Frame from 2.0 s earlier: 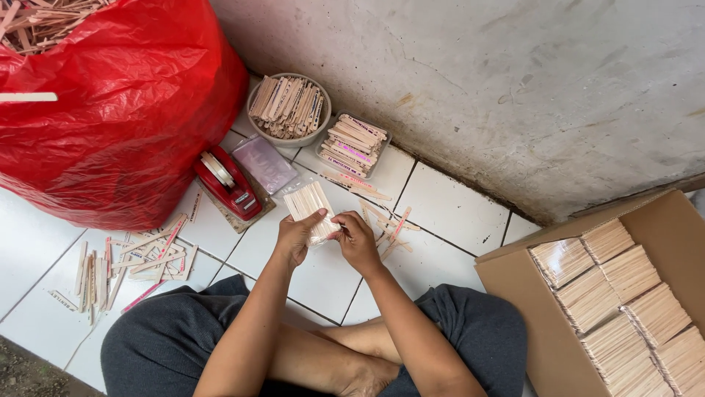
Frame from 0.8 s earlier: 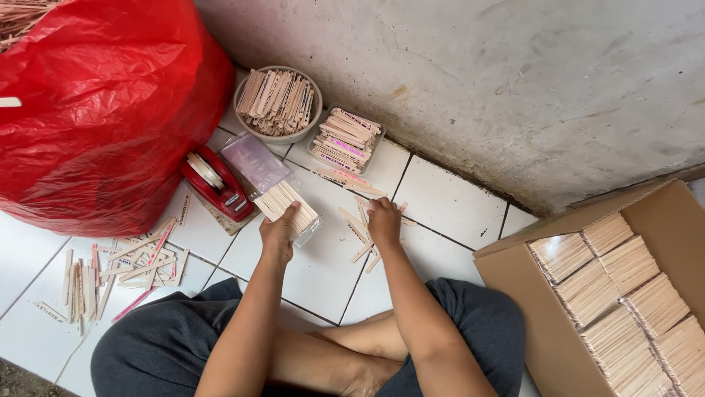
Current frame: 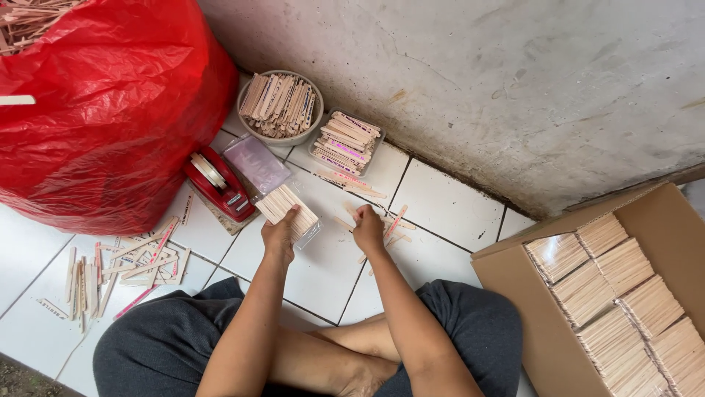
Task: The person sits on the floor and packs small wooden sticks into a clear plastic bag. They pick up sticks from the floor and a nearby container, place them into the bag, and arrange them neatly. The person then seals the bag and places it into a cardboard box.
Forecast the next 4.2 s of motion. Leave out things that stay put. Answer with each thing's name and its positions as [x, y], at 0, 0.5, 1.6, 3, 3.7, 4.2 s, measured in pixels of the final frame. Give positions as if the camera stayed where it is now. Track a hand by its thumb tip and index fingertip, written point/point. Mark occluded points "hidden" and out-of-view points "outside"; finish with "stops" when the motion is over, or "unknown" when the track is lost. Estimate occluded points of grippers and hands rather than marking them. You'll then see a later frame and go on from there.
wooden stick with pink marking: [352, 212] [360, 213] [322, 229] [315, 226] [314, 227] [325, 224]
left hand: [300, 202]/[285, 208] [302, 200]/[286, 206] [304, 199]/[288, 199] [298, 195]/[285, 197] [299, 195]/[282, 193] [309, 197]/[289, 195]
right hand: [358, 216]/[358, 216] [361, 203]/[342, 197] [324, 234]/[319, 225] [325, 233]/[321, 227] [323, 235]/[321, 227] [328, 227]/[328, 222]

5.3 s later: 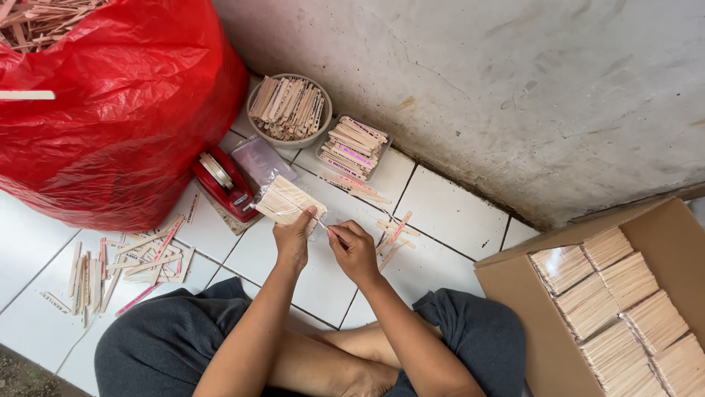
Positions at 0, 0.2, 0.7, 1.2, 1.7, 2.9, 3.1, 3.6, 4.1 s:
clear plastic bag of wooden sticks: [291, 204] [292, 203] [295, 202] [298, 202] [301, 202] [303, 208] [318, 211] [296, 206] [290, 203]
wooden stick with pink marking: [323, 225] [324, 225] [330, 223] [332, 224] [337, 223] [352, 229] [352, 227] [349, 221] [324, 226]
left hand: [316, 207]/[298, 202] [319, 207]/[301, 201] [325, 207]/[308, 202] [326, 208]/[308, 201] [329, 208]/[310, 200] [329, 211]/[315, 206] [343, 225]/[331, 216] [317, 203]/[303, 202] [315, 202]/[299, 201]
right hand: [330, 229]/[325, 227] [331, 229]/[326, 229] [335, 226]/[332, 225] [336, 230]/[337, 227] [337, 224]/[336, 223] [333, 237]/[338, 231] [334, 228]/[355, 230] [350, 231]/[342, 221] [329, 232]/[325, 228]

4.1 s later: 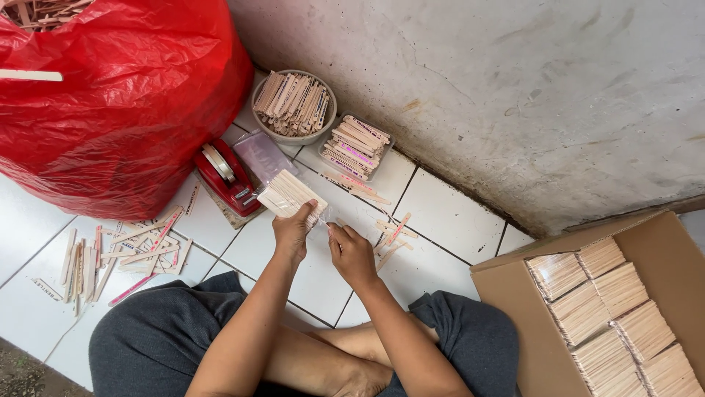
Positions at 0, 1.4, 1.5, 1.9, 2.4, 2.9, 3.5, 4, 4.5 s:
left hand: [317, 198]/[301, 197] [329, 198]/[313, 196] [331, 204]/[315, 202] [325, 205]/[307, 200] [323, 203]/[303, 198] [325, 202]/[303, 200] [330, 207]/[312, 202] stops

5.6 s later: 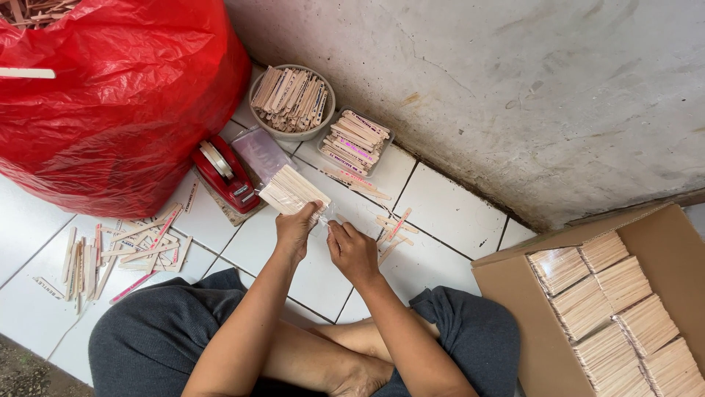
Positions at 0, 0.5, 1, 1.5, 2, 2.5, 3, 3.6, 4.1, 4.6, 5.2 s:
clear plastic bag of wooden sticks: [294, 194] [299, 192] [299, 191] [303, 189] [300, 193] [301, 195] [305, 197] [310, 193] [303, 191] [294, 190] [323, 204]
wooden stick with pink marking: [326, 221] [334, 218] [331, 220] [330, 224] [327, 226] [330, 224] [336, 223] [330, 228] [336, 221] [344, 226] [356, 220]
left hand: [327, 201]/[310, 202] [330, 200]/[316, 201] [330, 198]/[316, 199] [331, 206]/[318, 204] [329, 205]/[315, 208] [330, 206]/[318, 208] [330, 202]/[319, 206] [333, 207]/[319, 206] [330, 200]/[319, 202] [306, 184]/[302, 187] [340, 209]/[333, 209]
right hand: [332, 228]/[331, 224] [339, 224]/[339, 220] [334, 227]/[335, 222] [334, 232]/[334, 228] [335, 235]/[334, 231] [337, 233]/[337, 228] [335, 230]/[334, 227] [331, 235]/[331, 232] [336, 228]/[336, 223] [342, 229]/[347, 229] [329, 232]/[347, 216]

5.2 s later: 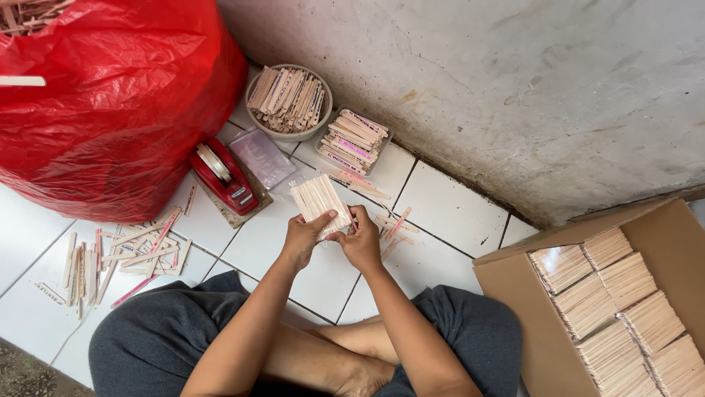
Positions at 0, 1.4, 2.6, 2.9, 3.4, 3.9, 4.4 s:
clear plastic bag of wooden sticks: [321, 205] [314, 202] [291, 193] [294, 192] [295, 195] [293, 190] [302, 197]
wooden stick with pink marking: [354, 221] [352, 215] [322, 226] [324, 227] [323, 226] [330, 225] [331, 231]
left hand: [338, 210]/[331, 210] [329, 201]/[321, 202] [318, 197]/[299, 194] [325, 199]/[306, 192] [323, 199]/[306, 196] [323, 195]/[304, 192] [325, 201]/[312, 198]
right hand: [327, 233]/[344, 217] [335, 218]/[336, 197] [327, 233]/[323, 232] [328, 235]/[324, 234] [330, 234]/[328, 229] [337, 231]/[340, 231] [329, 236]/[337, 226]

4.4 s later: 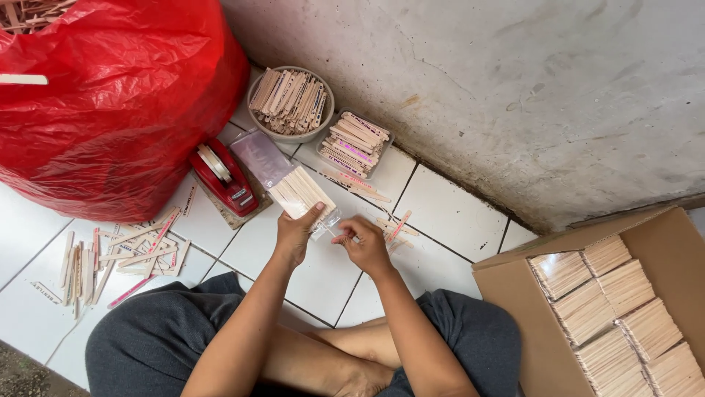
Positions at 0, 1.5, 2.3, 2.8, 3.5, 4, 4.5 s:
clear plastic bag of wooden sticks: [303, 197] [310, 212] [320, 205] [325, 210] [334, 217] [338, 196] [336, 217]
left hand: [326, 202]/[313, 198] [312, 193]/[309, 196] [323, 204]/[314, 196] [327, 204]/[324, 199] [318, 199]/[324, 201] [339, 214]/[328, 207] [336, 214]/[335, 210]
right hand: [330, 238]/[338, 228] [323, 243]/[319, 223] [332, 218]/[339, 204] [346, 211]/[345, 216] [350, 212]/[348, 212] [352, 210]/[357, 196] [343, 216]/[343, 214]

